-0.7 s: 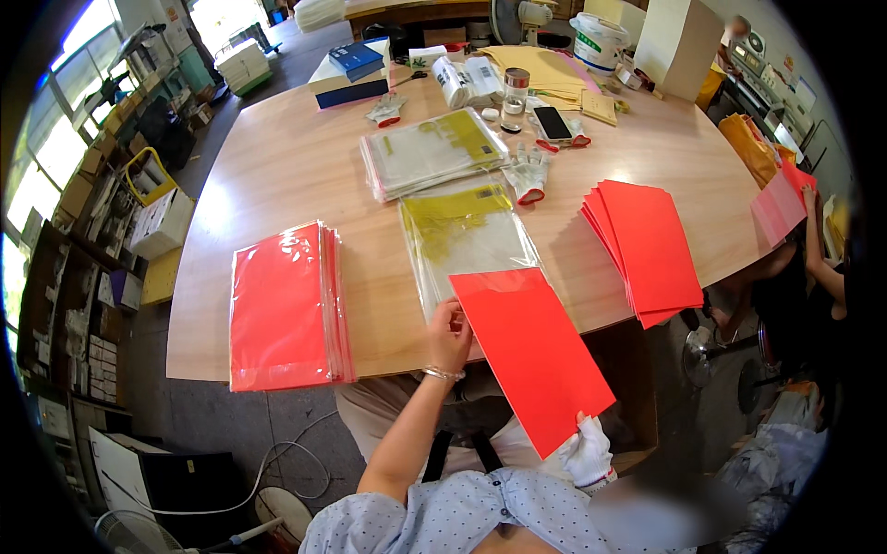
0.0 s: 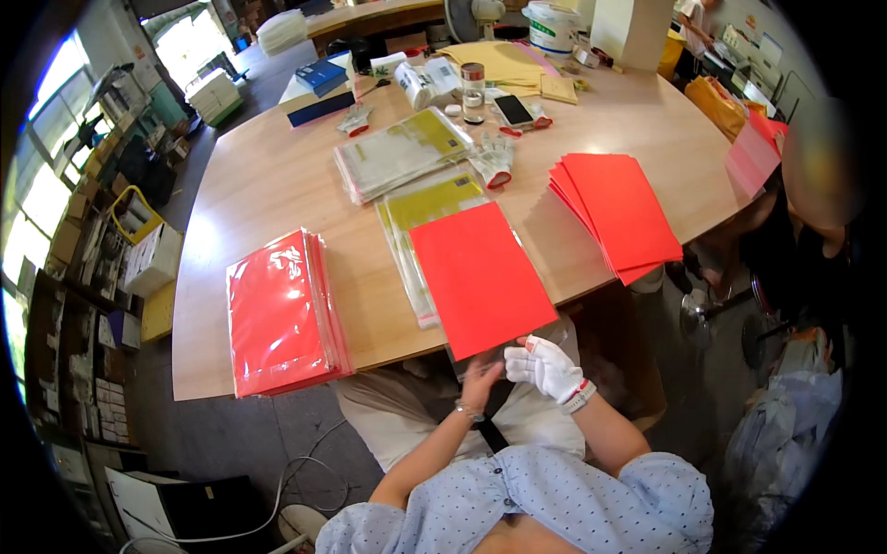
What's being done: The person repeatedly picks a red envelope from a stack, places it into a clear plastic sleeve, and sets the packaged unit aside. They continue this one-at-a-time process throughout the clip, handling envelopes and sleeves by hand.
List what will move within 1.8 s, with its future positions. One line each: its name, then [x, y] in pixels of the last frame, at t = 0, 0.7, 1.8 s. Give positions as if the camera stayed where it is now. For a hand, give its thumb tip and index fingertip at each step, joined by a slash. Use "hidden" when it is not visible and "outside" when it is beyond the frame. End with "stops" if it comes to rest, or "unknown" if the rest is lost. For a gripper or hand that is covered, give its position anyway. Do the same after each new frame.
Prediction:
red envelope: [481, 278] [486, 286] [464, 290]
clear plastic sleeve: [481, 283] [487, 290] [463, 292]
left hand: [493, 361]/[493, 350] [448, 371]/[470, 378] [428, 357]/[425, 350]
right hand: [529, 341]/[520, 345] [669, 327]/[666, 337] [536, 341]/[536, 316]

